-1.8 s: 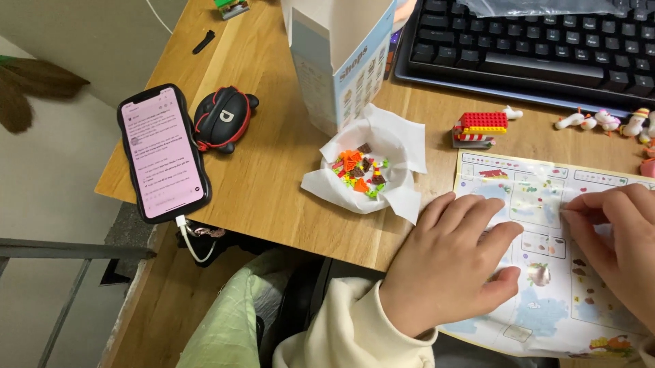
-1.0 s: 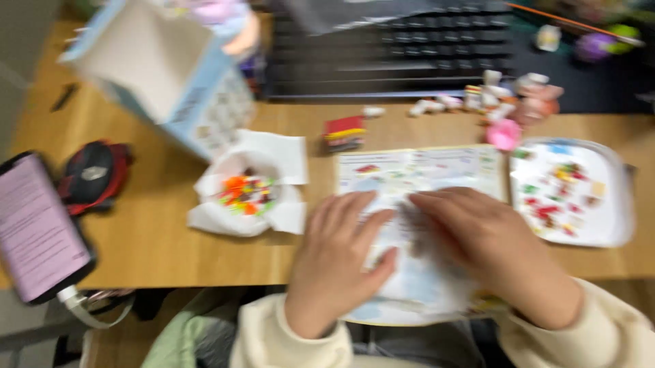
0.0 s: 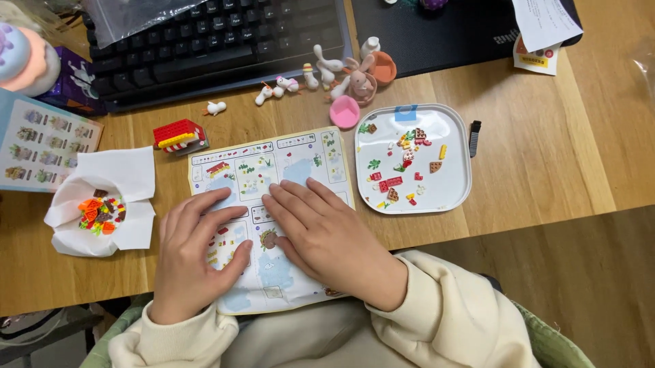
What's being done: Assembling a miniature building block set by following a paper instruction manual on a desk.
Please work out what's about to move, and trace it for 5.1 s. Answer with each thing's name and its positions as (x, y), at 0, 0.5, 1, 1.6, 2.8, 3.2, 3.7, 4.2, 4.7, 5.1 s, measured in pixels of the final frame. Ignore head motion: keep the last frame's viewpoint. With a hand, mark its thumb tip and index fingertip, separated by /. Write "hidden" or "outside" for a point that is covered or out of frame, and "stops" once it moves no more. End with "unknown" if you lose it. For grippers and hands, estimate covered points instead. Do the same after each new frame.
right hand: (272, 239)/(265, 200) (270, 242)/(260, 205) (269, 246)/(260, 207) (268, 234)/(262, 198) (433, 184)/(416, 169) (422, 193)/(403, 181) (429, 181)/(419, 158) (435, 177)/(429, 154) (394, 196)/(378, 179) (415, 199)/(404, 173)

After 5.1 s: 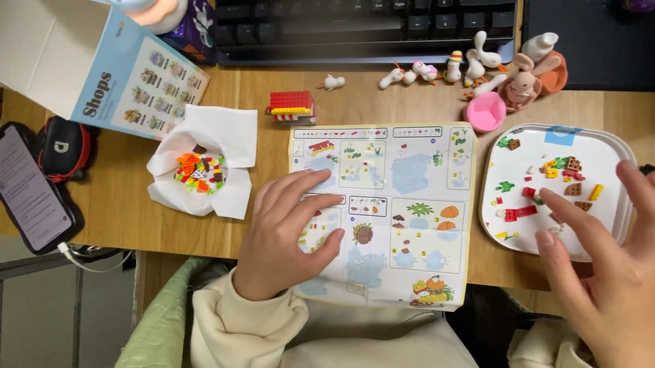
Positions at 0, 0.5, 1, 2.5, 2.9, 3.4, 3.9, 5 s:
paper-lined bowl of tiny bricks: (202, 167) (202, 167) (202, 167) (231, 291) (278, 333) (307, 328) (315, 318) (313, 310)
left hand: (340, 227)/(339, 202) (325, 226)/(323, 205) (195, 236)/(160, 227) (232, 349)/(155, 285) outside/(227, 317) outside/(270, 316) (305, 363)/(278, 300) (305, 351)/(281, 283)
right hand: (552, 231)/(546, 198) (391, 276)/(385, 228) (390, 269)/(386, 225) (324, 334)/(320, 304) (360, 365)/(340, 346) outside/(307, 362) outside/(302, 337) (300, 348)/(292, 310)

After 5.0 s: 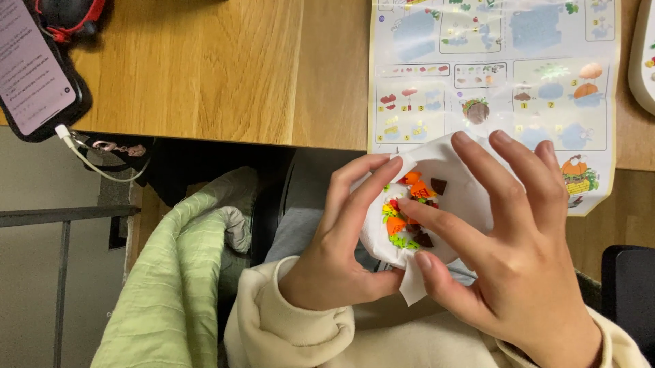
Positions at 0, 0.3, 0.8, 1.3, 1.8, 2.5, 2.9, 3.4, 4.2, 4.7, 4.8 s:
paper-lined bowl of tiny bricks: (424, 213) (426, 213) (426, 216) (427, 216) (429, 219) (430, 219) (431, 218) (439, 210) (429, 202) (433, 220) (435, 223)
left hand: (423, 260)/(395, 165) (415, 260)/(394, 167) (419, 255)/(396, 170) (427, 262)/(401, 173) (418, 265)/(401, 175) (415, 264)/(401, 178) (410, 259)/(403, 179) (410, 265)/(389, 166) (418, 257)/(376, 158) (408, 267)/(405, 172) (414, 269)/(407, 172)
right hand: (422, 251)/(406, 205) (416, 264)/(397, 222) (417, 240)/(401, 202) (426, 229)/(411, 201) (445, 228)/(423, 224) (420, 187)/(427, 199) (412, 185)/(428, 197) (450, 186)/(461, 178) (542, 74)/(538, 59) (428, 213)/(420, 209) (423, 215)/(415, 210)

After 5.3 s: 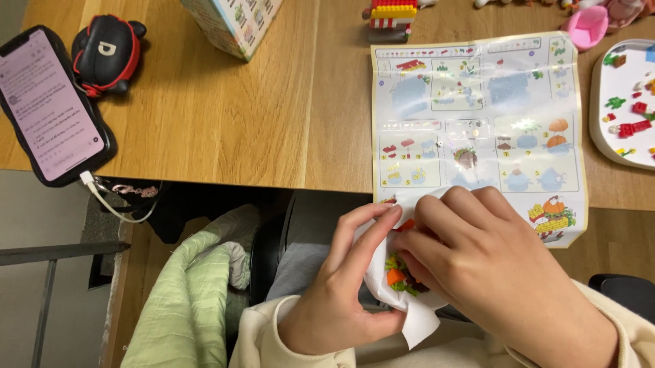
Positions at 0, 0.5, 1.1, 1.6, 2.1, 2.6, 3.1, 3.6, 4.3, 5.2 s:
paper-lined bowl of tiny bricks: (418, 258) (426, 255) (426, 253) (423, 254) (421, 250) (422, 251) (428, 254) stops
left hand: (408, 300)/(395, 213) (410, 305)/(391, 210) (414, 301)/(390, 209) (405, 296)/(394, 210) (404, 294)/(390, 210) (406, 295)/(395, 209) (409, 297)/(398, 211) (409, 296)/(401, 211) (418, 291)/(387, 204) (423, 292)/(391, 206)
right hand: (410, 247)/(410, 241) (507, 152)/(516, 142) (505, 134)/(500, 119) (427, 226)/(418, 217) (418, 246)/(423, 231) (418, 234)/(439, 237) (419, 233)/(431, 230) (417, 231)/(436, 239) (478, 146)/(483, 146) (477, 269)/(435, 267)

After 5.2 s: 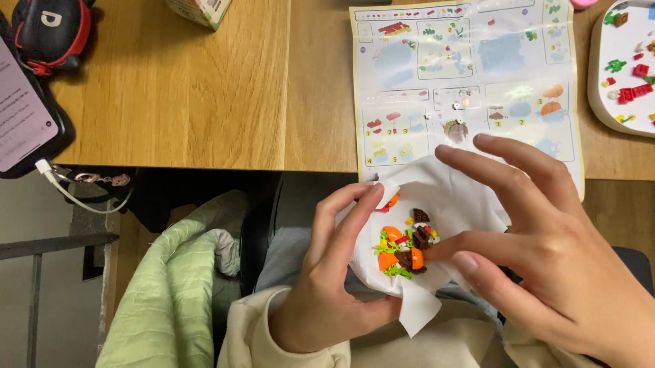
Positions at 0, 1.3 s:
right hand: (467, 258)/(423, 255) (479, 277)/(409, 268)

